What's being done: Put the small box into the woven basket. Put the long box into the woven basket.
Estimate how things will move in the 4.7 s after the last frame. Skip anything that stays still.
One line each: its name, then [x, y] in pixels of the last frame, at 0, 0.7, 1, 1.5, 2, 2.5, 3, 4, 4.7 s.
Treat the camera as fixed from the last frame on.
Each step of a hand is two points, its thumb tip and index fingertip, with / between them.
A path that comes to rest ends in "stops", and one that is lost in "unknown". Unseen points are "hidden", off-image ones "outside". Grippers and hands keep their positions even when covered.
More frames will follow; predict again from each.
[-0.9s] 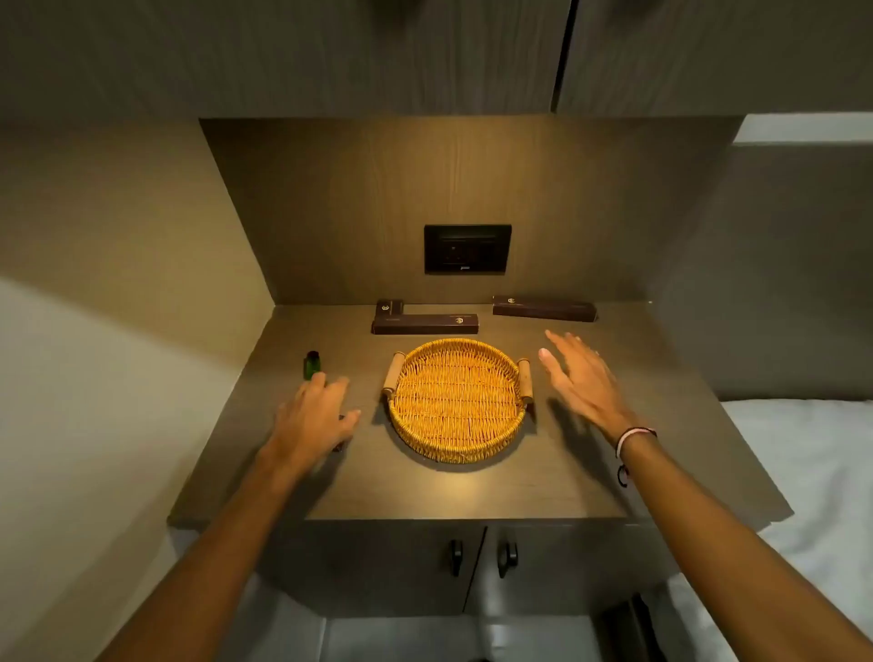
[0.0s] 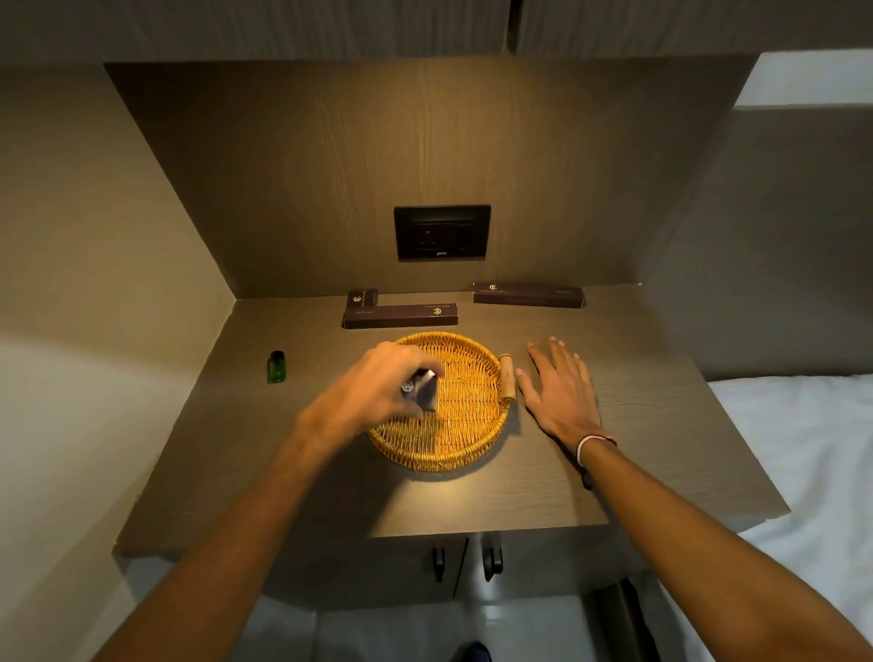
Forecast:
small dark square box: [420, 389] [432, 439] [443, 418] stops
small dark square box: [363, 299] [363, 299] [363, 299] [363, 299] [363, 299] [363, 299] [363, 299] [363, 299] [403, 289]
long dark brown box: [400, 315] [400, 315] [400, 315] [400, 315] [400, 315] [419, 317] [402, 286] [384, 373] [384, 373]
left hand: [426, 417]/[443, 379] [441, 426]/[451, 417] [327, 347]/[332, 329] [331, 411]/[327, 377] [332, 409]/[329, 374] [325, 420]/[321, 380] stops
right hand: [522, 372]/[533, 346] [520, 371]/[531, 345] [520, 341]/[519, 336] [476, 351]/[467, 338] [374, 319]/[375, 302] [364, 329]/[350, 305] [370, 281]/[359, 241] [372, 295]/[366, 280] [409, 303]/[394, 270]

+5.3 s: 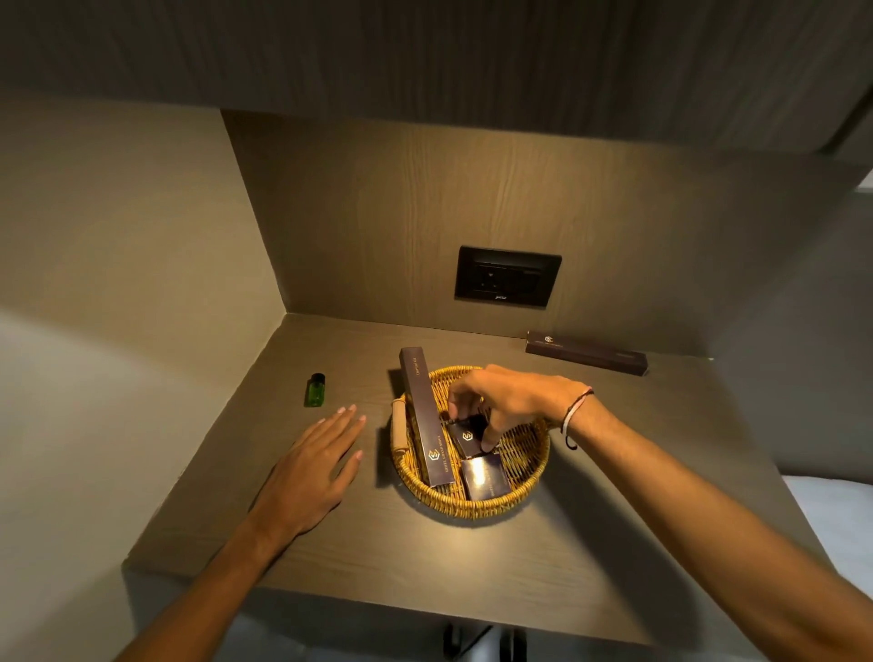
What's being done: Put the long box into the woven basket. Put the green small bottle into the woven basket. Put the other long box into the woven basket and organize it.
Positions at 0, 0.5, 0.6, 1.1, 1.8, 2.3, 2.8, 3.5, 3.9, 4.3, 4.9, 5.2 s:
long dark brown box: [587, 354] [587, 354] [587, 354] [587, 354] [587, 354] [587, 354] [587, 354] [586, 352] [575, 361] [511, 367] [508, 401] [508, 401]
small green bottle: [315, 390] [315, 390] [315, 390] [315, 390] [424, 343] [464, 371] stops
left hand: [358, 454]/[361, 412] [358, 452]/[362, 413] [358, 452]/[361, 414] [333, 418]/[335, 400] [426, 334]/[423, 315] [466, 378]/[464, 365] [394, 318]/[383, 301] [385, 412]/[370, 373] [386, 412]/[371, 374] [385, 411]/[370, 373] [372, 397]/[365, 373] [386, 393]/[391, 384]
right hand: [485, 443]/[457, 415] [567, 372]/[564, 359] [587, 397]/[583, 380] [581, 426]/[582, 401] [579, 422]/[581, 408] [578, 421]/[580, 407] [576, 420]/[578, 406] [567, 364]/[565, 343] [561, 358]/[570, 335] [486, 352]/[487, 299] [487, 348]/[500, 327] [509, 368]/[508, 349]

